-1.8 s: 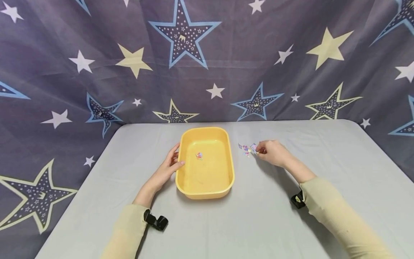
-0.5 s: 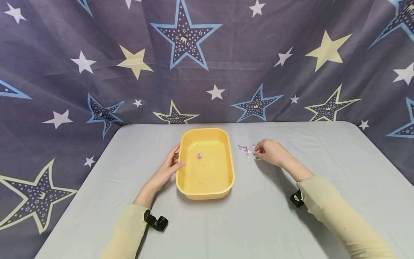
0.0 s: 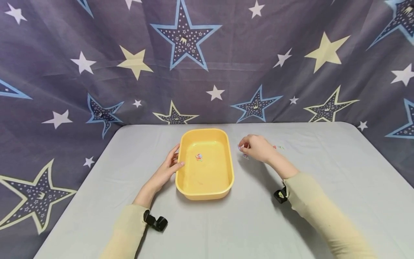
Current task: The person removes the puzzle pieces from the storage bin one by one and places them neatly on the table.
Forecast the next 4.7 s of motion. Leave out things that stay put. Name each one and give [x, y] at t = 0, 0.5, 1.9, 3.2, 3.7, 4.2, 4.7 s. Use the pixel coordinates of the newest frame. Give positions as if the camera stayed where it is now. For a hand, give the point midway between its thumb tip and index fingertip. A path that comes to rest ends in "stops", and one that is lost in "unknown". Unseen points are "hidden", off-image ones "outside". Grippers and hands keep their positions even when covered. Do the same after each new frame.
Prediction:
small purple and white puzzle piece: [199, 155] [199, 155] hidden [197, 159] [196, 158] [201, 154] [211, 152]
right hand: [236, 147] [222, 144] [194, 157] [194, 161] [192, 158] [197, 154] [206, 151]

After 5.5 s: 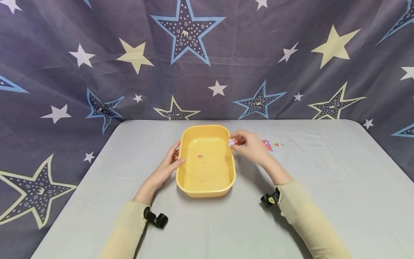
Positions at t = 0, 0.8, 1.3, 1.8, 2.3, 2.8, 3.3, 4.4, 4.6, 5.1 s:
small purple and white puzzle piece: [232, 142] [250, 141] [261, 143] [263, 148] [266, 153] stops
right hand: [226, 142] [244, 141] [256, 142] [258, 148] [262, 154] [263, 153] [261, 149] [233, 140] [227, 138] [210, 131]

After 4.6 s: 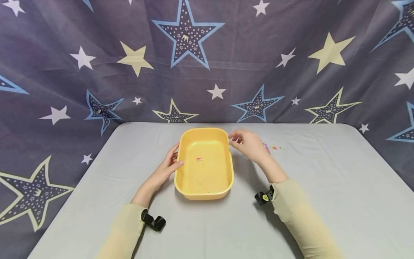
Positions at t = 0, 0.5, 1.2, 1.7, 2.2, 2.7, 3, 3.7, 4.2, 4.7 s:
right hand: [225, 140] [209, 133] [196, 128] [190, 139] [193, 156] [195, 160] [195, 161] [194, 159] [195, 158] [193, 153]

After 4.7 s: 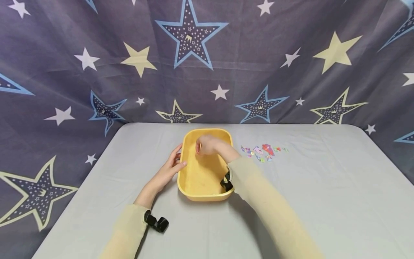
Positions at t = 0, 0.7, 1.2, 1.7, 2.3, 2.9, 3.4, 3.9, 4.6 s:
small red and yellow puzzle piece: [198, 153] [205, 143] [212, 141] [222, 142] [235, 145] [255, 146] [265, 147] [274, 151] [279, 156]
right hand: [196, 154] [201, 143] [208, 141] [218, 142] [231, 144] [251, 145] [261, 147] [270, 151] [275, 155]

